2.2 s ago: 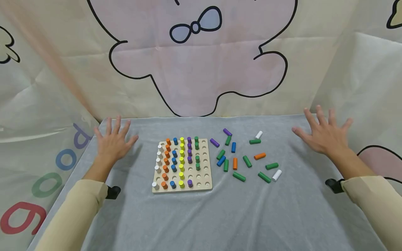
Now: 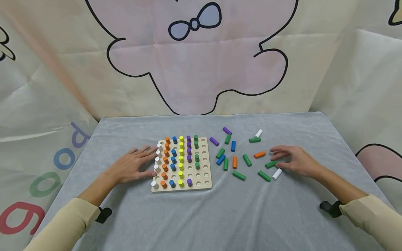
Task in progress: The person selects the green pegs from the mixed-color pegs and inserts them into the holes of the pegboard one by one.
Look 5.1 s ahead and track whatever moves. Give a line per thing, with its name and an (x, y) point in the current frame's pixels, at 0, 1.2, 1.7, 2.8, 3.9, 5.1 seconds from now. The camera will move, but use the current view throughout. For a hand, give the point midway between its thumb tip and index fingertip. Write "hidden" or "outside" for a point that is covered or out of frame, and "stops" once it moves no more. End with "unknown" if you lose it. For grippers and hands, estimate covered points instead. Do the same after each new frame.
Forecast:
green peg: (271, 165) (267, 160) (263, 159) (245, 143) (207, 137) (203, 138)
right hand: (276, 160) (272, 156) (264, 156) (246, 140) (207, 134) (203, 134)

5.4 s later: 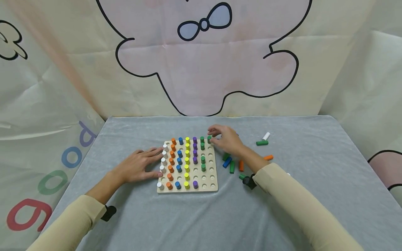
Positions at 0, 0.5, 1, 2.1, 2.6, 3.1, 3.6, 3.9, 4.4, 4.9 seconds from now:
green peg: (262, 143) (262, 143) (262, 143) (261, 142) (260, 142) (259, 141) (254, 140) (252, 140) (248, 138) (233, 140)
right hand: (212, 135) (246, 131) (271, 135) (270, 142) (269, 142) (267, 140) (260, 137) (257, 136) (251, 134) (236, 135)

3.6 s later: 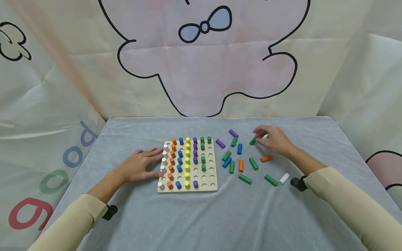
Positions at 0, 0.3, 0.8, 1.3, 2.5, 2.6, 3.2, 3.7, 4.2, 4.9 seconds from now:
green peg: (253, 141) (251, 140) (247, 138) (233, 140) (210, 146) stops
right hand: (259, 137) (256, 137) (251, 135) (235, 136) (211, 142) (211, 142) (211, 143) (227, 136) (240, 136) (238, 139)

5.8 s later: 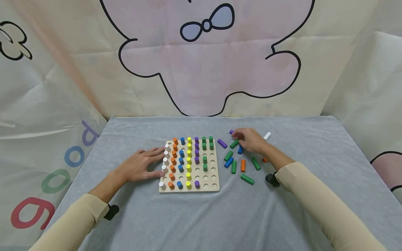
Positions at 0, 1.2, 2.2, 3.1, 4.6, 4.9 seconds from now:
green peg: (234, 144) (236, 141) (222, 138) (206, 150) stops
right hand: (239, 140) (240, 137) (223, 138) (207, 146) (238, 153) (252, 153)

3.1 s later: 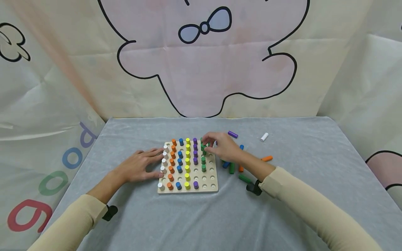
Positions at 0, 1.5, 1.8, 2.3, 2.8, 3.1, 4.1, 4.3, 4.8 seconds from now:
green peg: (254, 164) (254, 164) (254, 164) (254, 164) (253, 163) (253, 163) (248, 158) (246, 159) (240, 154)
right hand: (205, 146) (236, 153) (250, 153) (253, 159) (257, 161) (258, 160) (251, 156) (247, 157) (240, 152)

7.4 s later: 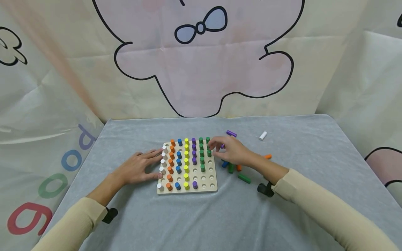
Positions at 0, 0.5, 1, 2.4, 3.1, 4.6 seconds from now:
green peg: (270, 179) (270, 179) (270, 179) (265, 174) (258, 170) (216, 157)
right hand: (213, 151) (241, 159) (267, 169) (270, 173) (256, 169) (216, 157)

